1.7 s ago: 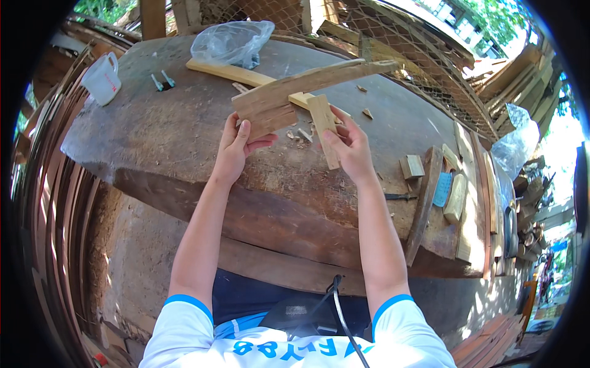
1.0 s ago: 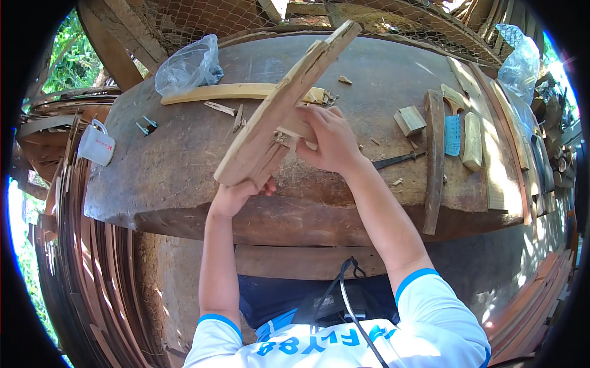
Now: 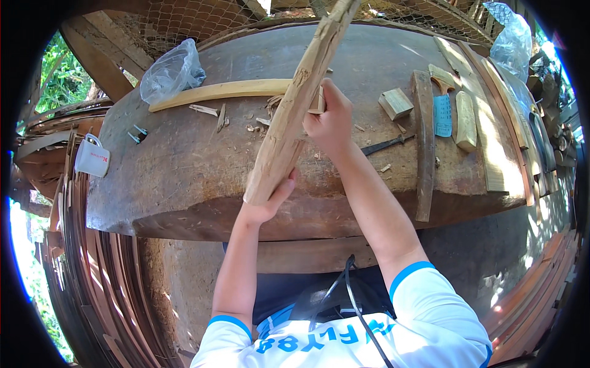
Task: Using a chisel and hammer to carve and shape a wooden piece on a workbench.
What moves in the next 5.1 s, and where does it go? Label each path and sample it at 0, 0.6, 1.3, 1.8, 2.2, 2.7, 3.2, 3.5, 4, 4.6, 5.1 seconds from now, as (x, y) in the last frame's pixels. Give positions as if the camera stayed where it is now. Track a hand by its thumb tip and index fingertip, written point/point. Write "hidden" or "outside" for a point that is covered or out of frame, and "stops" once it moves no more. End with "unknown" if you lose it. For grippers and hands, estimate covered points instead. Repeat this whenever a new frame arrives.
L-shaped carved wooden piece: (293, 110) (294, 107) (295, 109) (289, 107) (295, 109) (217, 170) (243, 191) (257, 189) (282, 181) (282, 183) (293, 176)
short pale wooden block: (316, 101) (320, 101) (336, 92) (322, 94) (302, 105) (280, 118) (267, 147) (272, 145) (286, 139) (308, 114) (308, 114)
left hand: (291, 183)/(292, 165) (284, 174)/(286, 158) (283, 175)/(288, 160) (282, 182)/(289, 168) (289, 194)/(294, 189) (251, 240)/(271, 229) (271, 223)/(300, 229) (300, 221)/(327, 231) (336, 209)/(359, 222) (290, 226)/(288, 208) (280, 166)/(272, 140)
right hand: (301, 102)/(311, 93) (302, 102)/(314, 94) (318, 89)/(326, 85) (311, 94)/(317, 86) (305, 94)/(313, 84) (283, 131)/(289, 106) (271, 159)/(253, 135) (277, 156)/(253, 136) (280, 148)/(267, 134) (267, 170)/(266, 147) (286, 152)/(281, 138)

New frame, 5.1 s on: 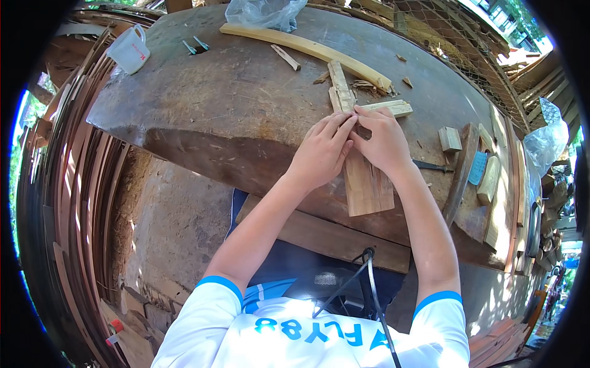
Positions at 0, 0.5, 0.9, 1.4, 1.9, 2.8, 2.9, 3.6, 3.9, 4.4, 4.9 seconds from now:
L-shaped carved wooden piece: (355, 155) (368, 147) stops
wide flat brown plank: (323, 237) (323, 237) (323, 237) (331, 240) (330, 233) (323, 229) (327, 219) (329, 243) (352, 168) (381, 61) (396, 72)
left hand: (348, 141)/(355, 115) (330, 160)/(348, 123) (337, 156)/(356, 119) (237, 202)/(229, 190) (246, 193)/(229, 178) (215, 172)/(216, 175) (210, 156)/(213, 161) (194, 163)/(199, 161) (196, 106)/(201, 106) (318, 25)/(307, 25) (305, 43)/(303, 43)
right hand: (355, 132)/(356, 117) (356, 189)/(368, 146) (361, 201)/(382, 163) (395, 259)/(408, 251) (388, 251)/(403, 246) (395, 253)/(409, 239) (403, 255)/(418, 239) (428, 283)/(433, 264) (467, 212)/(470, 189) (458, 100)/(466, 102) (481, 202)/(484, 192)

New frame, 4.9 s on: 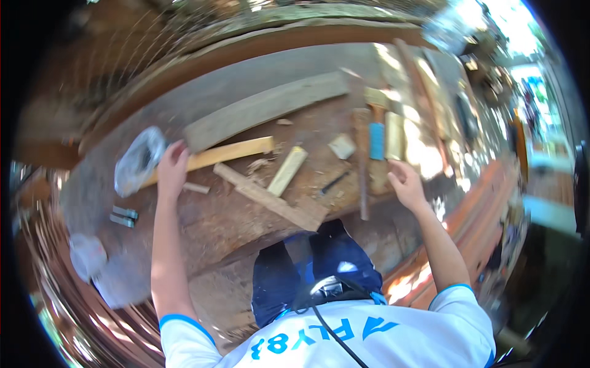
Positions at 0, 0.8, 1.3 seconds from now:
left hand: (188, 151)/(184, 144) (290, 248)/(281, 253) (356, 214)/(348, 218)
right hand: (390, 176)/(390, 163) (407, 250)/(405, 247) (418, 255)/(415, 253)

